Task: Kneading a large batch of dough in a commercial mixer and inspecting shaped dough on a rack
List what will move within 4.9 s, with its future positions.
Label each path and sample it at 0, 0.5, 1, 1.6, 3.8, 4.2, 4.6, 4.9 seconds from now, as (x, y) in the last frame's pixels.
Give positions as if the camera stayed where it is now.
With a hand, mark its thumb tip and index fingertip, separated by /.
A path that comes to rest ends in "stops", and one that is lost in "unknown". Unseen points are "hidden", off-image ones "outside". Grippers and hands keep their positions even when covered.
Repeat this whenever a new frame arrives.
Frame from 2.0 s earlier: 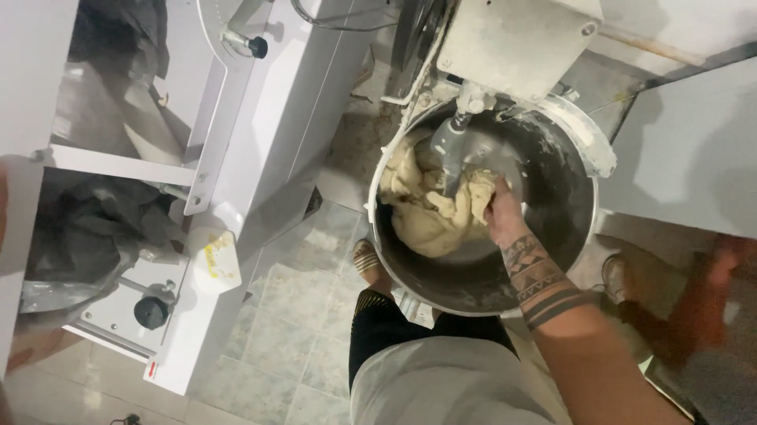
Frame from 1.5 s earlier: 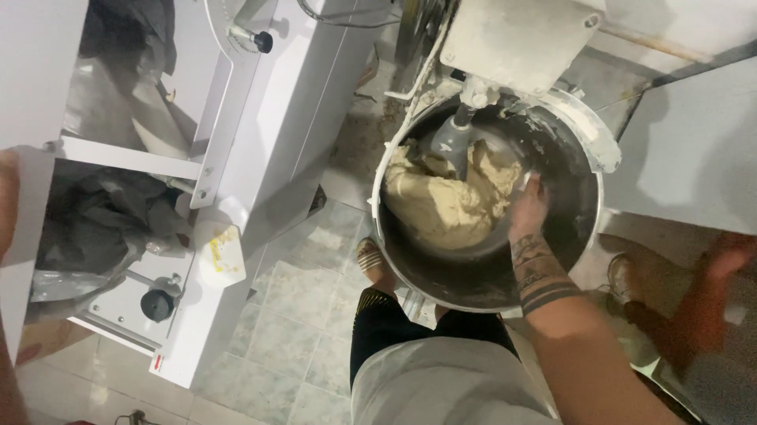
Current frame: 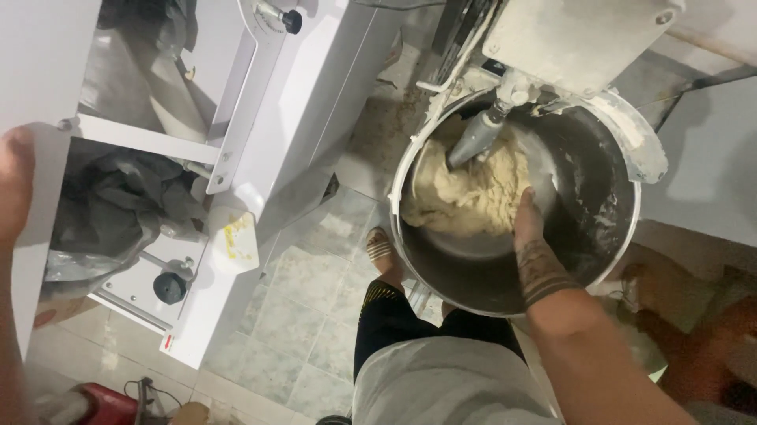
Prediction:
large mass of pale dough: (468, 191) (461, 188) (460, 191) (466, 199) (463, 175) (462, 170) (454, 173) (454, 177)
right hand: (530, 187)/(527, 203) (540, 166)/(506, 179) (549, 170)/(518, 173) (528, 194)/(510, 196) (472, 230)/(504, 192) (466, 223)/(492, 189) (470, 233)/(483, 215) (489, 241)/(492, 215)

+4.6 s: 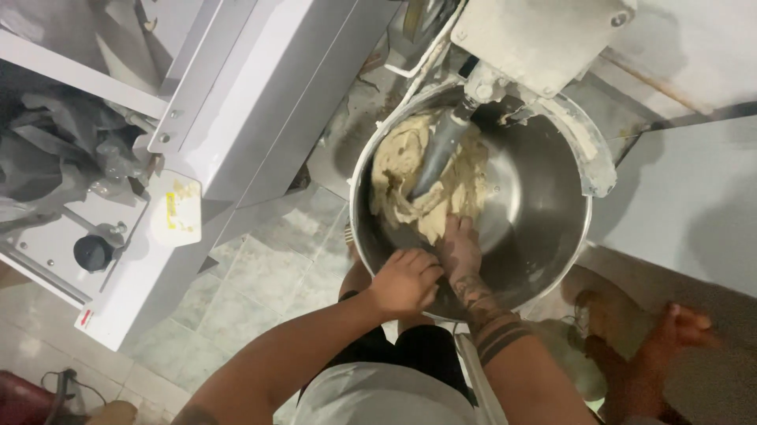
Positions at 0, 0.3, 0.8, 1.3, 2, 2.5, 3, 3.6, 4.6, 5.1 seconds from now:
large mass of pale dough: (428, 177) (427, 180) (424, 189) (433, 190) (430, 195) (425, 197) (428, 209) (442, 211) (437, 194) (432, 196)
left hand: (436, 288)/(439, 272) (431, 276)/(429, 261) (444, 276)/(443, 247) (432, 269)/(440, 242) (446, 284)/(443, 251) (458, 265)/(455, 239) (456, 272)/(448, 253) (432, 241)/(416, 254) (458, 250)/(462, 243) (416, 255)/(413, 249)
right hand: (438, 238)/(452, 222) (455, 247)/(461, 222) (450, 244)/(454, 242) (450, 243)/(468, 215) (463, 247)/(469, 216) (461, 230)/(470, 201) (456, 226)/(468, 201) (469, 223)/(493, 232) (507, 208)/(492, 208) (520, 171)/(497, 191)

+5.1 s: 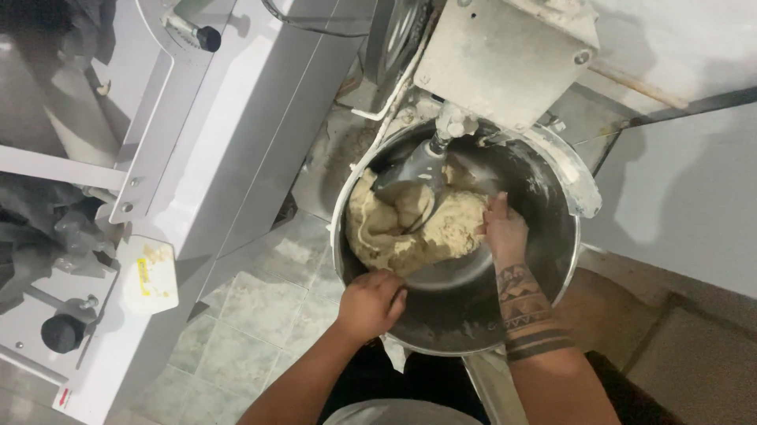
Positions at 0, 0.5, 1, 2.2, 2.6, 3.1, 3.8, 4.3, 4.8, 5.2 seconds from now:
large mass of pale dough: (416, 224) (411, 223) (411, 224) (413, 222) (429, 234) (437, 222) (428, 219) (415, 219) (412, 226) (408, 223)
left hand: (404, 293)/(400, 288) (426, 311)/(421, 299) (449, 320)/(448, 297) (416, 255)/(406, 220) (421, 262)/(409, 214) (460, 320)/(449, 267) (474, 338)/(456, 290) (442, 327)/(434, 285) (417, 313)/(407, 301) (431, 324)/(428, 297)
right hand: (502, 193)/(482, 213) (515, 213)/(479, 202) (471, 234)/(467, 247) (481, 228)/(463, 229) (500, 210)/(491, 216) (476, 217)/(488, 206) (480, 238)/(467, 215) (497, 227)/(464, 210) (493, 235)/(462, 229) (481, 241)/(463, 231)

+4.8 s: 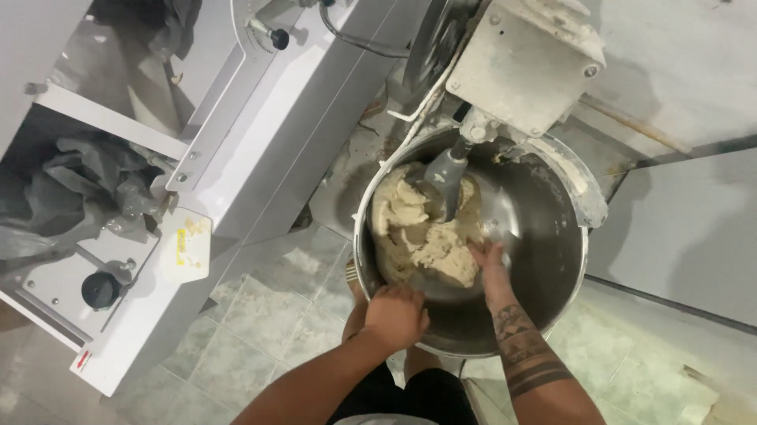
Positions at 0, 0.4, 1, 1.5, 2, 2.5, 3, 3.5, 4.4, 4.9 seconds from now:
large mass of pale dough: (426, 230) (422, 227) (423, 231) (429, 236) (430, 240) (434, 241) (437, 234) (430, 226) (435, 240) (439, 243)
left hand: (425, 311)/(417, 300) (439, 321)/(437, 295) (416, 258)/(381, 244) (463, 265)/(431, 240) (428, 277)/(414, 282) (443, 267)/(427, 280) (438, 280)/(431, 275) (415, 275)/(409, 263) (447, 307)/(443, 305) (477, 329)/(476, 320)
right hand: (503, 240)/(472, 237) (491, 246)/(473, 239) (491, 256)/(480, 253) (502, 253)/(496, 257) (485, 239)/(473, 254) (492, 236)/(473, 259) (523, 234)/(495, 238) (523, 183)/(496, 191) (498, 236)/(478, 240) (517, 240)/(488, 238)

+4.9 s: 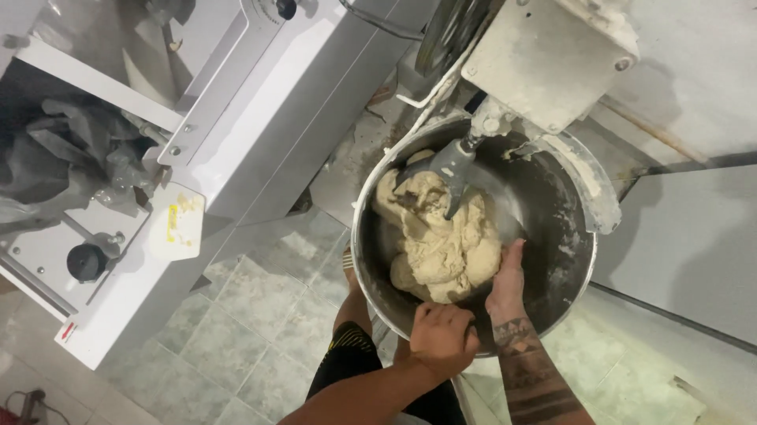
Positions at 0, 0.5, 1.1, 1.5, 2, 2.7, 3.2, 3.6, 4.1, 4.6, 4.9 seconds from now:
large mass of pale dough: (440, 236) (439, 230) (433, 224) (426, 228) (431, 223) (422, 226) (424, 222) (431, 231) (436, 241) (446, 247) (451, 245)
left hand: (472, 327)/(472, 317) (445, 315)/(445, 304) (429, 305)/(422, 298) (447, 318)/(439, 314) (414, 300)/(417, 285) (436, 315)/(424, 308) (431, 280)/(430, 248) (427, 268)/(425, 230) (447, 328)/(430, 275) (460, 323)/(448, 300) (438, 306)/(427, 294)
right hand: (522, 238)/(491, 234) (504, 242)/(506, 244) (493, 225)/(467, 226) (539, 245)/(502, 246) (490, 231)/(457, 237) (500, 216)/(459, 228) (460, 220)/(468, 210) (455, 260)/(465, 261) (445, 298)/(461, 293) (470, 289)/(481, 293) (478, 282)/(505, 282)

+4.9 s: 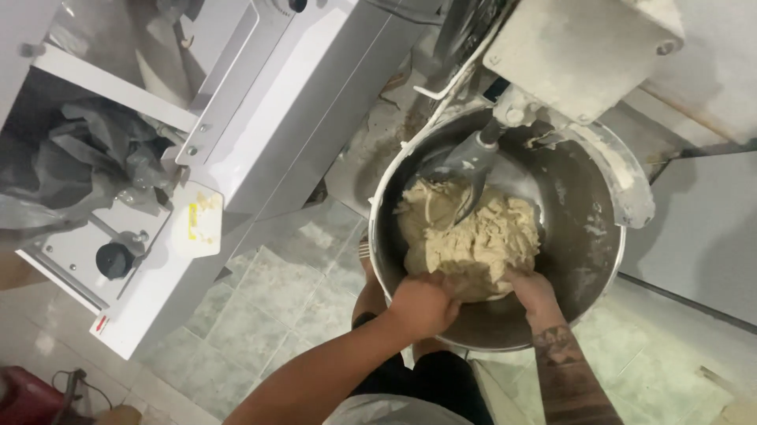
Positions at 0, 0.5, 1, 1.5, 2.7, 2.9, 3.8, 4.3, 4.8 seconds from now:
large mass of pale dough: (470, 238) (471, 238) (471, 239) (477, 233) (471, 231) (466, 224) (457, 227) (443, 218) (453, 217)
left hand: (457, 302)/(445, 290) (440, 291)/(432, 275) (454, 311)/(451, 307) (475, 328)/(477, 317) (455, 309)/(449, 319) (464, 323)/(463, 318) (450, 312)/(460, 308) (475, 300)/(484, 295) (439, 263)/(460, 267)
right hand: (497, 276)/(526, 276) (522, 234)/(528, 243) (498, 237)/(502, 242) (535, 227)/(549, 219) (543, 230)/(553, 216) (531, 213)/(532, 222) (528, 229)/(514, 239) (495, 228)/(476, 234) (472, 288)/(475, 268)

